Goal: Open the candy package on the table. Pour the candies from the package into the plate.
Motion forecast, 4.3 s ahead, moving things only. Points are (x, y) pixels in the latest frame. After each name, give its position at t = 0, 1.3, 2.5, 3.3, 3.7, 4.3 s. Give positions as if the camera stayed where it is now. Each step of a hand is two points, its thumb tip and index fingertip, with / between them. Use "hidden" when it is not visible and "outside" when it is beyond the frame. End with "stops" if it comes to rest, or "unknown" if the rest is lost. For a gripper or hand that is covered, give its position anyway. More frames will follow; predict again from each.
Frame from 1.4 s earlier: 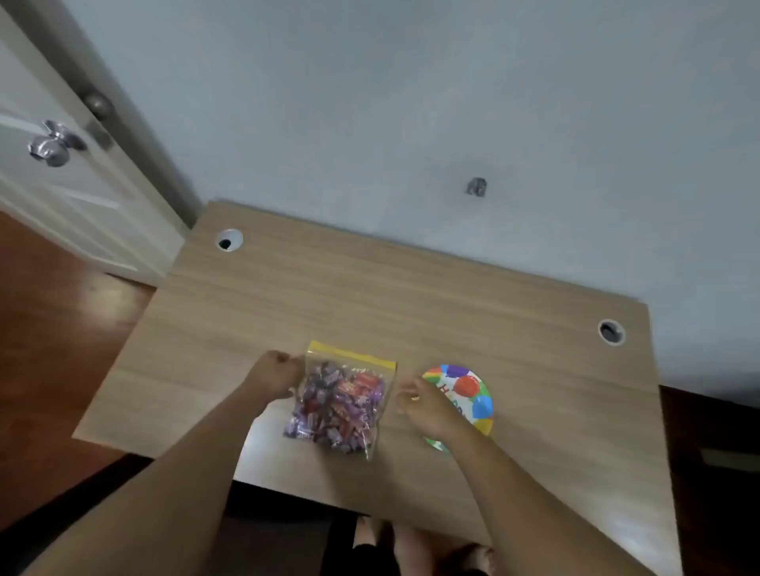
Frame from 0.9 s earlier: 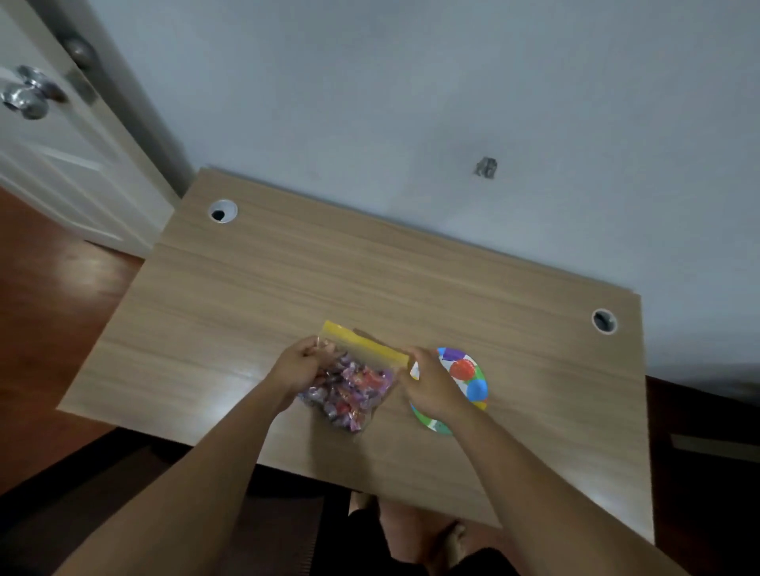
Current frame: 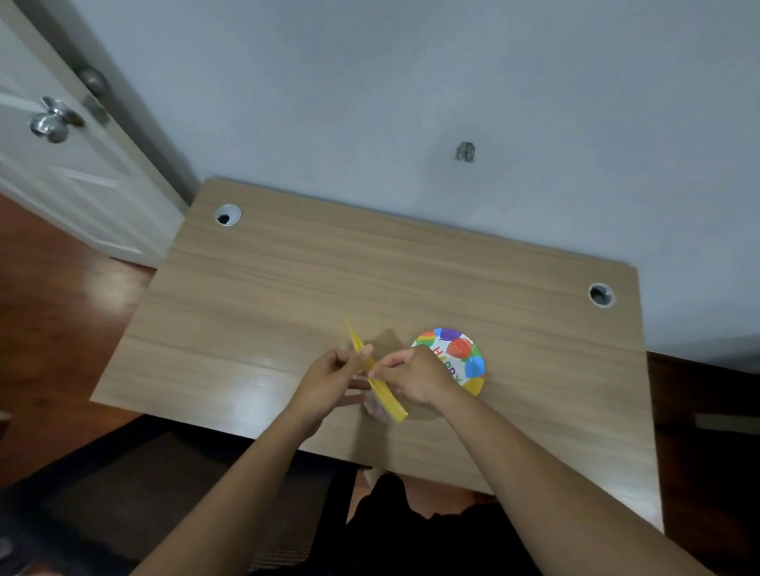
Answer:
clear zip bag of candies with yellow seal: (376, 382) (390, 358) (418, 352) (454, 390) (455, 408) (448, 414)
left hand: (370, 350)/(363, 368) (367, 356)/(369, 377) (410, 358)/(426, 352) (453, 380)/(455, 377) (455, 397)/(462, 402) (453, 399)/(453, 407)
right hand: (366, 375)/(374, 380) (413, 338)/(414, 343) (445, 292)/(446, 309) (458, 386)/(457, 384) (457, 402)/(449, 392) (456, 411)/(449, 416)

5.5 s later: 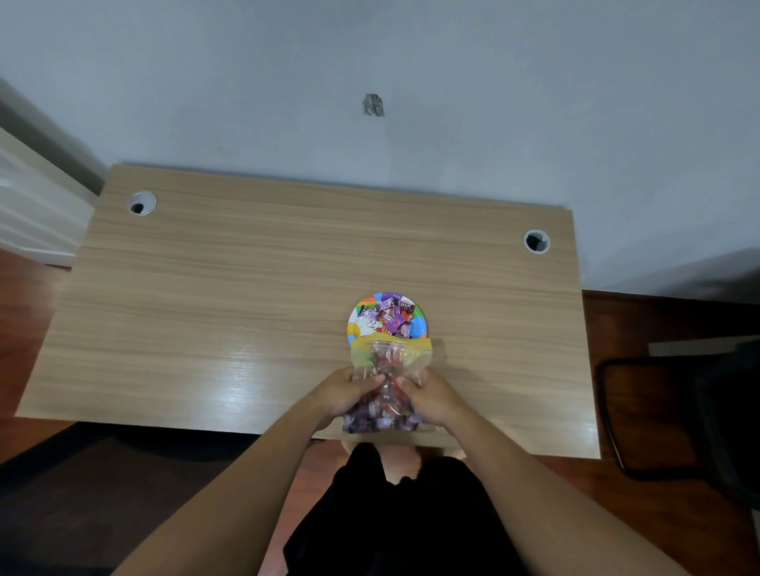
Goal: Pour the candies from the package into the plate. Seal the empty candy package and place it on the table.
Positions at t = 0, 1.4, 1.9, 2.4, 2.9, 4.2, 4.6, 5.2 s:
clear zip bag of candies with yellow seal: (387, 384) (384, 383) (384, 385) (381, 381) (383, 377) (386, 381) (378, 388) (361, 363)
left hand: (383, 379)/(384, 379) (377, 393)/(375, 386) (374, 390)/(373, 392) (367, 382)/(370, 384) (371, 381)/(373, 376) (364, 358)/(363, 354) (355, 381)/(358, 363) (324, 334)/(329, 337)
right hand: (398, 380)/(408, 401) (391, 387)/(395, 381) (396, 395)/(395, 385) (392, 382)/(398, 384) (395, 388)/(401, 386) (406, 362)/(401, 385) (397, 390)/(397, 384) (393, 355)/(398, 358)

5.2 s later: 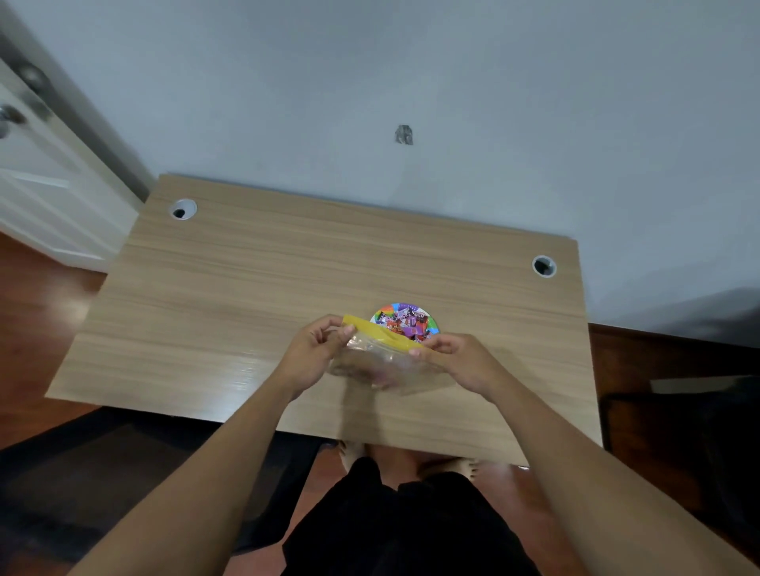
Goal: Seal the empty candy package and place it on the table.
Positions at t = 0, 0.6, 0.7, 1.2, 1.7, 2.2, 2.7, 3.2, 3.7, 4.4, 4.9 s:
clear zip bag of candies with yellow seal: (385, 357) (378, 320) (378, 317) (369, 311) (366, 303) (364, 304) (360, 300) (355, 303) (348, 282) (332, 279) (322, 283)
left hand: (353, 327)/(357, 331) (359, 300)/(361, 300) (356, 298)/(358, 294) (341, 287)/(339, 295) (348, 285)/(350, 286) (345, 282)/(348, 287) (346, 275)/(344, 275) (336, 272)/(336, 278) (314, 250)/(314, 257) (263, 248)/(267, 253) (250, 251)/(254, 258)
right hand: (415, 351)/(418, 356) (377, 317)/(391, 311) (376, 308)/(389, 308) (365, 302)/(370, 303) (357, 288)/(359, 288) (353, 288)/(357, 289) (347, 279)/(356, 283) (338, 276)/(349, 285) (349, 271)/(360, 275) (363, 276)/(379, 284) (357, 275)/(374, 280)

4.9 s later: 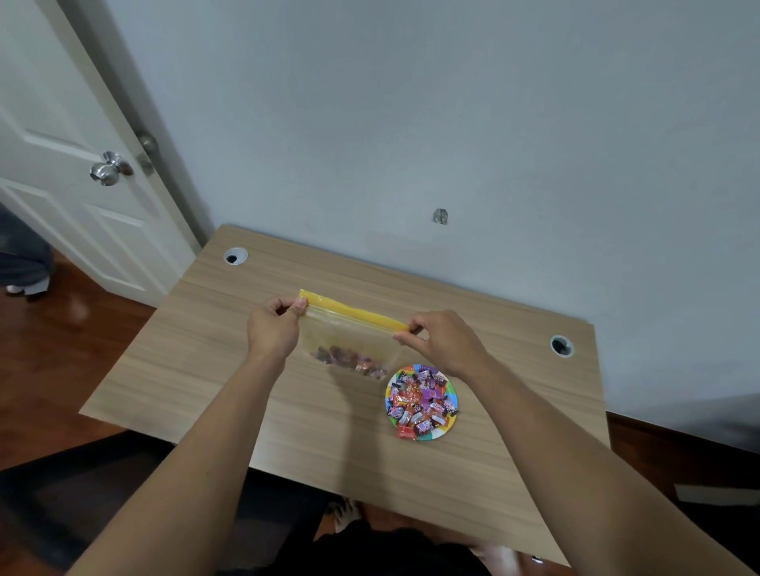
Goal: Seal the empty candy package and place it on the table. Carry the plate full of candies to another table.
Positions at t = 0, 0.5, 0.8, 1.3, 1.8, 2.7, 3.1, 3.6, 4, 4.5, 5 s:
clear zip bag of candies with yellow seal: (353, 336) (345, 330) (336, 353) (321, 344) (315, 360) (318, 341) stops
colorful birthday paper plate: (422, 403) (422, 403) (422, 403) (422, 403) (422, 403) (422, 403) (422, 403) (420, 402) (427, 401) (461, 383) (513, 406)
left hand: (302, 300)/(303, 306) (294, 303)/(296, 309) (286, 337)/(286, 329) (277, 326)/(275, 333) (273, 329)/(275, 322) (384, 406)/(366, 377) (407, 436)/(389, 402) (412, 413)/(393, 401) (408, 394)/(399, 395) (429, 367)/(428, 370) (482, 380)/(481, 383)
right hand: (394, 332)/(407, 339) (385, 328)/(399, 334) (371, 336)/(372, 338) (341, 336)/(355, 337) (345, 347)/(345, 349) (464, 394)/(462, 394) (464, 412)/(462, 411) (454, 408)/(456, 406) (462, 409)/(464, 408) (498, 403)/(502, 402) (554, 442)/(553, 441)

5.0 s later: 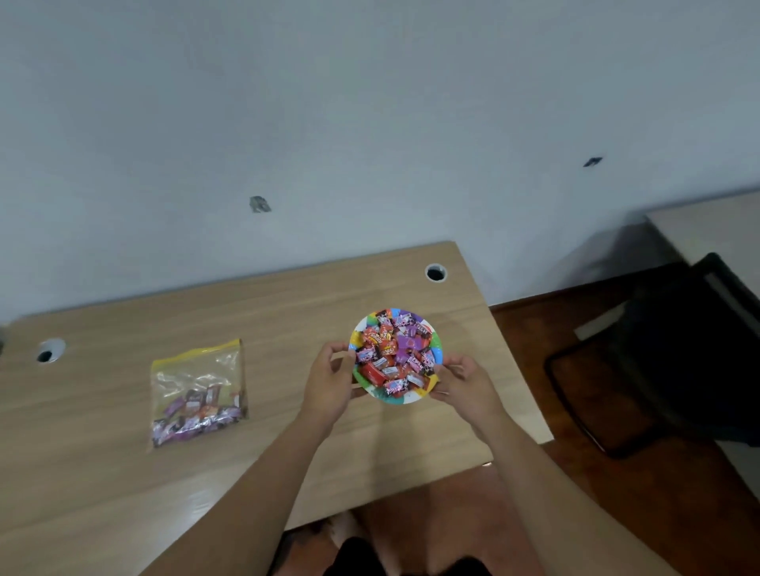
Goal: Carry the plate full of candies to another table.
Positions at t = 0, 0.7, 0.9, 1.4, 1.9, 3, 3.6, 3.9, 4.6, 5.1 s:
colorful birthday paper plate: (395, 356) (549, 435) (624, 487) outside outside outside outside outside outside outside
left hand: (351, 351)/(354, 353) (505, 425)/(501, 428) (581, 473)/(574, 475) outside outside outside outside outside outside outside
right hand: (437, 368)/(438, 367) (610, 457)/(608, 460) (696, 525)/(688, 525) outside outside outside outside outside outside outside

